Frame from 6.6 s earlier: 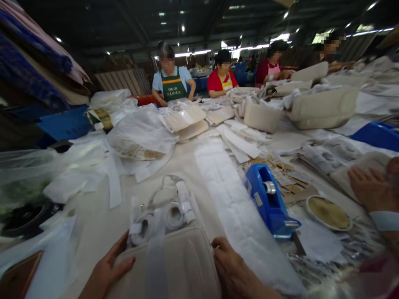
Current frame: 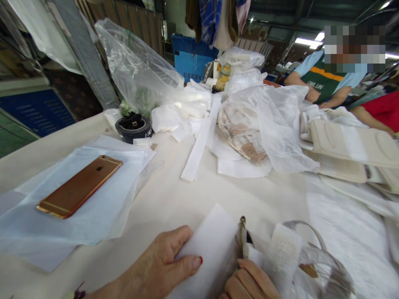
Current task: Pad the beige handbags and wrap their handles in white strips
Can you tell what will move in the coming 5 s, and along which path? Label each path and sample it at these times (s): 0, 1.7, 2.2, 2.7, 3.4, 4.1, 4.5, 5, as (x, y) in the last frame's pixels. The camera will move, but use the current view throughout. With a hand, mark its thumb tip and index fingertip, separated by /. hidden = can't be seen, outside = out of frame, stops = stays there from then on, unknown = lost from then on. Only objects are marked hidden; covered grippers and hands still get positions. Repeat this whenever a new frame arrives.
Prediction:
white foam pad: (209, 249) (226, 250) (208, 273) outside (202, 298) (203, 289) (209, 286) (215, 282)
left hand: (207, 261)/(191, 263) (233, 261)/(226, 264) unknown

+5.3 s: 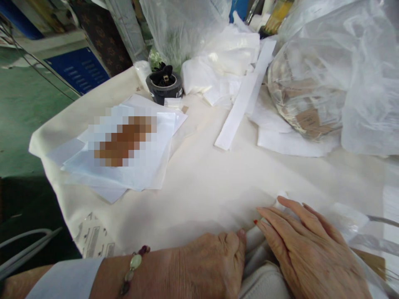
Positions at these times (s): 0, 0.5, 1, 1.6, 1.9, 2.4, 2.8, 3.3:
beige handbag with white band: hidden hidden hidden hidden hidden (269, 286) outside outside
white foam pad: (252, 248) (246, 245) (251, 250) (248, 250) (220, 270) (237, 262) (246, 248) hidden
left hand: (234, 274)/(237, 270) (226, 282)/(244, 266) (238, 292)/outside (229, 289)/(247, 288) outside/(226, 271) (219, 279)/(224, 290) (230, 279)/(232, 295) unknown
right hand: (269, 226)/(257, 220) (271, 226)/(257, 219) (281, 229)/(260, 222) (279, 235)/(257, 223) (275, 233)/(256, 221) (268, 225)/(253, 220) (266, 217)/(253, 218) (254, 214)/(250, 219)

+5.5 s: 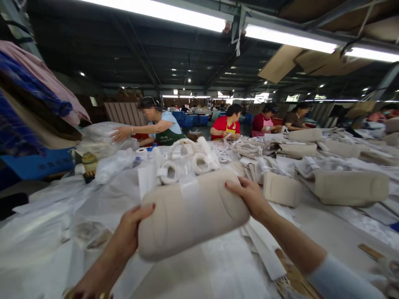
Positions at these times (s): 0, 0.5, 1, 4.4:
beige handbag with white band: (192, 208) (189, 172) stops
right hand: (226, 183)/(223, 180) (212, 175)/(213, 170) (263, 183)/(269, 169) unknown

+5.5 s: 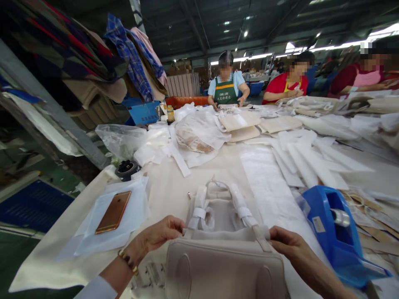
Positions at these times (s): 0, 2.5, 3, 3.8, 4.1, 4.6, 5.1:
beige handbag with wrapped handles: (223, 262) (221, 253) (223, 261) (223, 263) (226, 263) (223, 264) (226, 266)
right hand: (264, 243)/(267, 247) (257, 260)/(249, 248) (251, 247)/(259, 258) (252, 251)/(243, 245) (249, 244)/(243, 237) (249, 242)/(245, 235) (247, 240)/(251, 238)

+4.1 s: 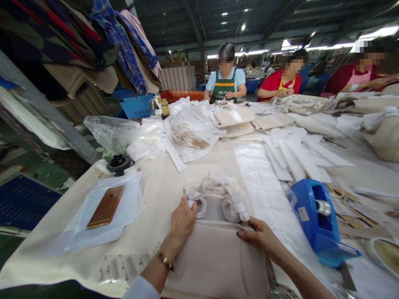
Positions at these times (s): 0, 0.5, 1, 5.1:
beige handbag with wrapped handles: (218, 251) (216, 251) (218, 253) (218, 211)
left hand: (192, 202)/(187, 202) (216, 213)/(221, 213) (229, 232)/(224, 230) (223, 188)/(226, 174)
right hand: (240, 233)/(235, 227) (240, 231)/(237, 225) (238, 229)/(242, 227) (228, 173)/(226, 171)

